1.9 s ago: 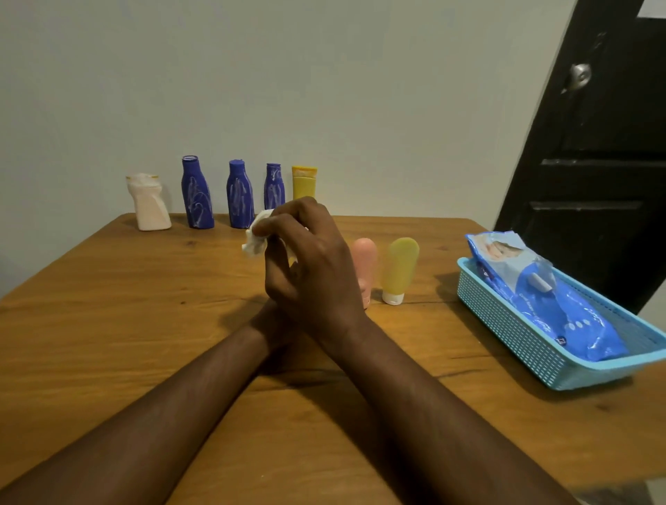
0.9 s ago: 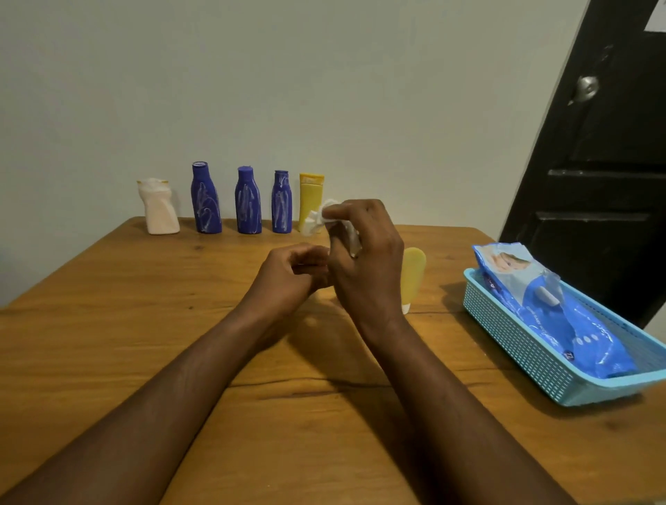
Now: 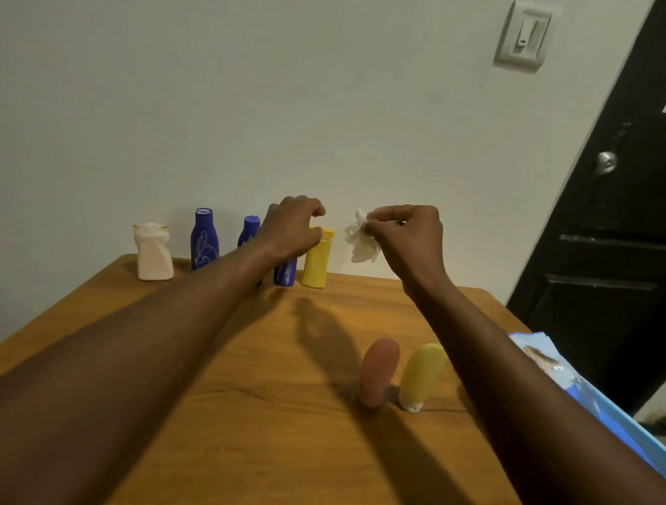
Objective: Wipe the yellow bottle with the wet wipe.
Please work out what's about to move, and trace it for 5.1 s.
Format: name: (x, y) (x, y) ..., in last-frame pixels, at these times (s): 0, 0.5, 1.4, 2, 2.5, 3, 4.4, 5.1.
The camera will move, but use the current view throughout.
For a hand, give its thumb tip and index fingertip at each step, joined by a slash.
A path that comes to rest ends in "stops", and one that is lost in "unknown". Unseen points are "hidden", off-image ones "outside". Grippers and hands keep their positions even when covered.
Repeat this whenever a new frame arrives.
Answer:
white wet wipe: (362, 237) (367, 249) (296, 326) (278, 328) (257, 406) (268, 385) (300, 340) (311, 333)
yellow flip-cap bottle: (317, 259) (319, 262) (261, 361) (259, 363) (243, 352) (263, 366) (283, 374) (284, 373)
left hand: (321, 229)/(321, 209) (333, 255)/(337, 227) (274, 316)/(260, 284) (266, 322)/(251, 304) (247, 319)/(231, 298) (264, 332)/(253, 313) (287, 365)/(267, 301) (289, 366)/(265, 289)
right hand: (371, 223)/(367, 220) (372, 239)/(371, 234) (289, 328)/(277, 312) (276, 371)/(263, 338) (256, 416)/(234, 402) (263, 396)/(244, 378) (297, 352)/(290, 333) (304, 344)/(303, 322)

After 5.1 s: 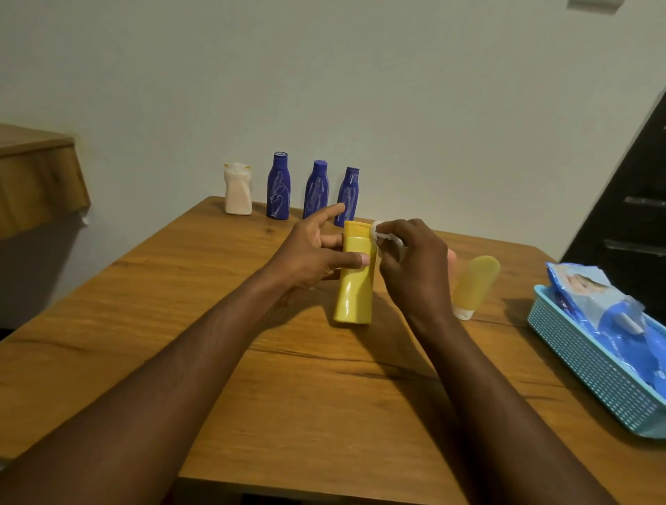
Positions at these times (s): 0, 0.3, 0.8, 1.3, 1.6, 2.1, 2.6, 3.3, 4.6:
white wet wipe: (384, 236) (353, 224) (362, 226) (391, 231) (357, 230) (381, 238) (371, 249) (364, 278) (346, 299)
yellow flip-cap bottle: (357, 273) (354, 281) (349, 267) (351, 250) (343, 259) (352, 264) (348, 262) (342, 264) (338, 258)
left hand: (366, 260)/(344, 205) (350, 264)/(348, 206) (366, 255)/(350, 186) (365, 250)/(345, 176) (361, 250)/(345, 183) (358, 257)/(344, 199) (351, 255)/(343, 205) (349, 254)/(343, 217) (340, 243)/(343, 225)
right hand: (378, 244)/(377, 228) (351, 253)/(344, 232) (359, 237)/(359, 220) (401, 237)/(392, 217) (364, 241)/(356, 221) (393, 233)/(378, 219) (381, 241)/(372, 230) (371, 268)/(359, 259) (351, 285)/(346, 282)

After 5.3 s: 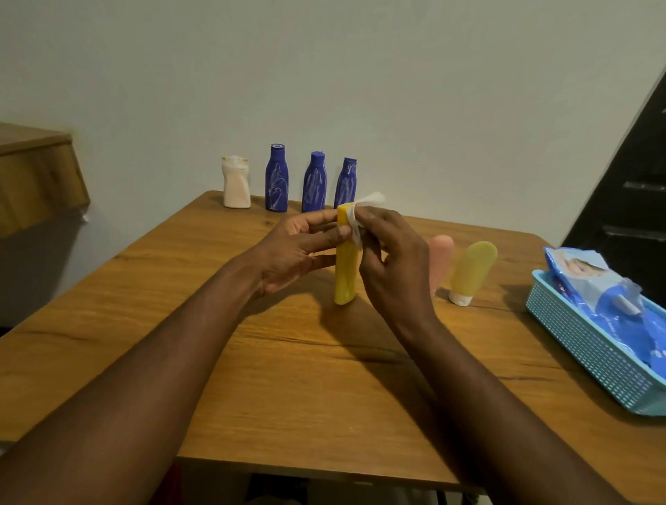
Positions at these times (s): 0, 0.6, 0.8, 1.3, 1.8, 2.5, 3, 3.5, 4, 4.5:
white wet wipe: (359, 213) (362, 225) (363, 226) (361, 237) (348, 258) (337, 248) (352, 254) (379, 223) (352, 224) (377, 221)
yellow flip-cap bottle: (346, 255) (348, 253) (352, 254) (349, 255) (313, 226) (320, 229) (317, 228) (355, 260) (358, 276) (354, 246)
left hand: (346, 231)/(356, 217) (347, 228)/(360, 219) (346, 225)/(360, 223) (348, 231)/(350, 222) (303, 207)/(295, 207) (325, 225)/(311, 229) (315, 218)/(307, 218) (356, 248)/(365, 228) (355, 258)/(368, 242) (350, 233)/(356, 209)
right hand: (358, 230)/(356, 204) (361, 234)/(361, 207) (364, 233)/(368, 206) (365, 239)/(368, 218) (352, 256)/(351, 239) (332, 259)/(343, 241) (359, 250)/(349, 235) (390, 218)/(387, 206) (365, 234)/(358, 214) (387, 216)/(381, 208)

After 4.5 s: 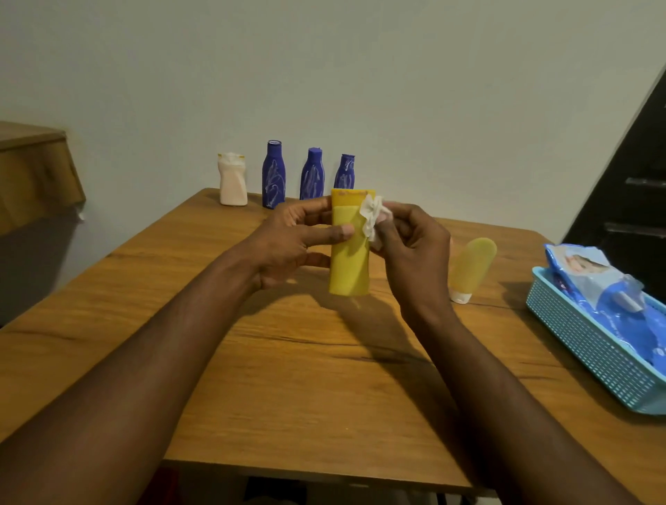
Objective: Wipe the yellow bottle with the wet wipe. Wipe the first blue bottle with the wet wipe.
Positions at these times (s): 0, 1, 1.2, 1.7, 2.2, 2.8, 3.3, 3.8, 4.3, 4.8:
white wet wipe: (374, 218) (352, 258) (330, 277) (317, 282) (407, 215) (436, 212) (432, 213) (435, 209) (400, 152) (387, 175)
yellow flip-cap bottle: (351, 244) (334, 205) (332, 196) (354, 195) (369, 226) (387, 246) stops
left hand: (346, 230)/(353, 206) (332, 199)/(317, 172) (332, 194)/(314, 166) (354, 189)/(341, 164) (372, 216)/(364, 191) (390, 238)/(383, 211) (390, 242)/(385, 209) (363, 226)/(369, 191) (350, 157)/(351, 139) (361, 163)/(348, 155)
right hand: (384, 213)/(378, 205) (357, 255)/(350, 255) (339, 265)/(333, 264) (328, 275)/(319, 271) (420, 204)/(415, 199) (448, 194)/(445, 187) (446, 197)/(442, 188) (451, 193)/(447, 184) (409, 137)/(402, 132) (387, 160)/(388, 160)

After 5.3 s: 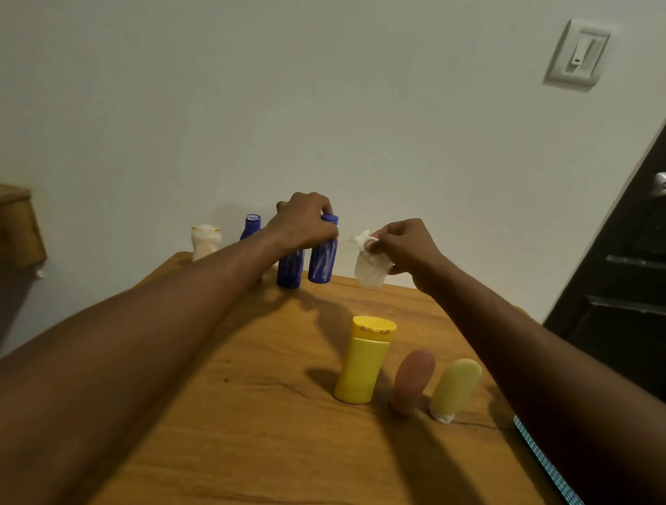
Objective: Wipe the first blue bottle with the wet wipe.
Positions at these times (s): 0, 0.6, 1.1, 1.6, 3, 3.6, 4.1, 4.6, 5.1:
white wet wipe: (370, 260) (344, 354) (320, 497) outside outside outside outside outside outside
slim blue bottle: (324, 251) (296, 367) (287, 464) (293, 504) (292, 490) (282, 486) (302, 478) outside outside
left hand: (333, 229)/(330, 219) (310, 321)/(301, 298) (302, 435)/(299, 387) (316, 495)/(309, 425) (305, 470)/(298, 415) (289, 468)/(280, 412) (320, 457)/(310, 420) (299, 498)/(294, 428) outside/(286, 456)
right hand: (372, 240)/(373, 242) (352, 325)/(343, 329) outside outside outside outside outside outside outside

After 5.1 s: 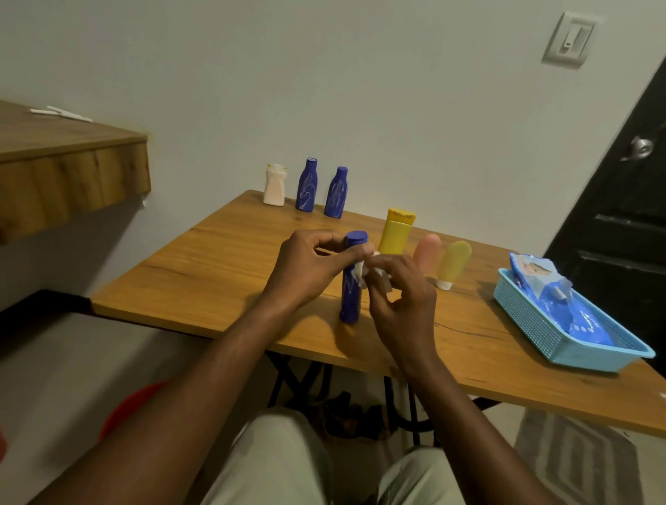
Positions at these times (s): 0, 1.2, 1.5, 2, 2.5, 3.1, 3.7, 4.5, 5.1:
white wet wipe: (367, 271) (363, 298) (363, 306) (357, 303) (361, 285) (353, 295) (359, 306) (382, 307) (374, 311)
left hand: (366, 244)/(359, 237) (384, 253)/(354, 244) (379, 241)/(362, 232) (377, 243)/(355, 227) (373, 240)/(349, 232) (365, 235)/(339, 222) (351, 238)/(336, 237) (350, 245)/(342, 246) (353, 255)/(356, 245)
right hand: (368, 275)/(367, 263) (357, 301)/(354, 295) (359, 309)/(356, 299) (352, 305)/(349, 300) (357, 289)/(354, 281) (353, 297)/(351, 290) (352, 312)/(350, 301) (382, 305)/(375, 296) (374, 311)/(372, 302)

